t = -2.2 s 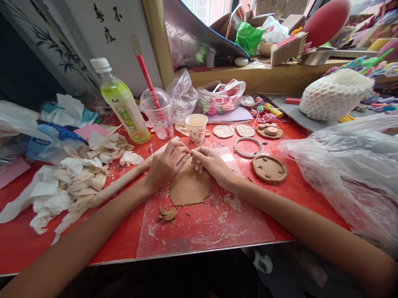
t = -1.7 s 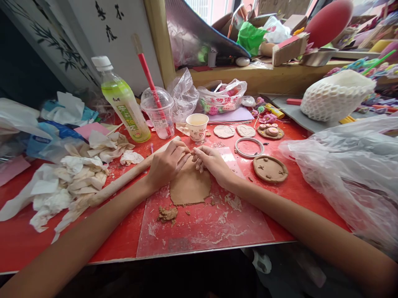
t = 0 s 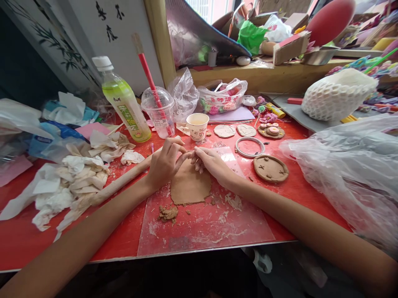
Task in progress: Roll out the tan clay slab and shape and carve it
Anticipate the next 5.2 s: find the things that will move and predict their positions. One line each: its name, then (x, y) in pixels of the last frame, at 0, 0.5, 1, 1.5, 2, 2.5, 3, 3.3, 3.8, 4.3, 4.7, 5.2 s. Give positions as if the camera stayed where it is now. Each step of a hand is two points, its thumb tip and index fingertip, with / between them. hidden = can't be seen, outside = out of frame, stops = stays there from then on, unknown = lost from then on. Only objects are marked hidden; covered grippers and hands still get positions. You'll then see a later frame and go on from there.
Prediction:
right hand: (195, 148)/(193, 160) (194, 148)/(194, 160) (194, 148)/(193, 161) (193, 149)/(194, 163) (192, 149)/(193, 164) (195, 147)/(195, 162) (194, 150)/(196, 160) (195, 147)/(195, 158) (193, 150)/(195, 157) (231, 128)/(231, 132) (278, 158)/(275, 158) (244, 191)/(242, 194)

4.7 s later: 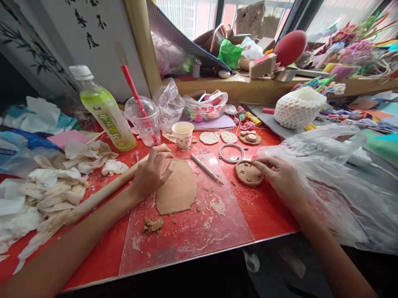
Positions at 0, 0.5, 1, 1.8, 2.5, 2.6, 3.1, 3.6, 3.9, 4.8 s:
gray clay carving knife: (207, 169) (207, 169) (207, 169) (207, 169) (207, 169) (207, 169) (207, 169) (207, 169) (207, 169) (200, 159)
right hand: (255, 164)/(253, 164) (226, 196)/(224, 199) (231, 213)/(225, 194) (233, 211)/(224, 193) (231, 202)/(226, 196) (231, 199)/(226, 195) (228, 195)/(224, 194) (226, 194)/(224, 193) (221, 185)/(222, 179) (208, 151)/(206, 165)

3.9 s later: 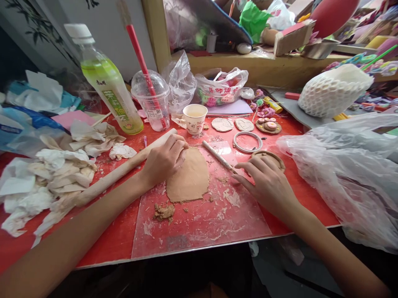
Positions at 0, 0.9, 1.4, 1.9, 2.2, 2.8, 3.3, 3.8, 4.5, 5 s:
gray clay carving knife: (220, 157) (214, 147) (211, 135) stops
right hand: (236, 175)/(237, 170) (225, 138)/(221, 153) (233, 129)/(221, 139) (231, 130)/(218, 131) (239, 140)/(227, 135) (243, 187)/(239, 184) (241, 169)/(242, 168) (228, 144)/(228, 145) (230, 148)/(232, 150) (230, 148)/(233, 151)

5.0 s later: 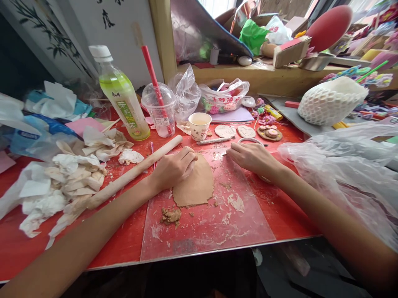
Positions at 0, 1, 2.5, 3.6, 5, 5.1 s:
gray clay carving knife: (215, 141) (216, 140) (245, 145) (219, 175) (224, 177) (224, 175)
right hand: (234, 154)/(236, 157) (232, 140)/(230, 141) (242, 147)/(244, 145) (216, 177)/(218, 182) (221, 177)/(224, 182) (224, 173)/(227, 178)

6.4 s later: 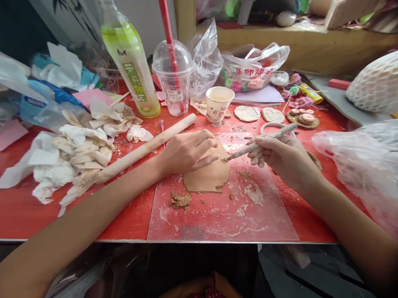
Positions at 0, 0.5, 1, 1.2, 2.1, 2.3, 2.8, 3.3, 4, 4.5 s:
gray clay carving knife: (261, 142) (265, 141) (248, 162) (247, 163) (273, 141) stops
left hand: (216, 158)/(214, 147) (214, 151)/(208, 151) (212, 146)/(211, 143) (215, 150)/(211, 145) (220, 191)/(217, 193) (222, 191)/(214, 192) (221, 186)/(219, 187) (217, 194)/(215, 196) (227, 191)/(219, 192) (225, 201)/(224, 202)
right hand: (255, 139)/(251, 149) (259, 138)/(255, 146) (237, 162)/(236, 169) (236, 163)/(237, 171) (264, 140)/(266, 147) (266, 139)/(268, 146) (266, 138)/(270, 145) (265, 137)/(270, 146) (264, 135)/(269, 144) (267, 135)/(270, 142)

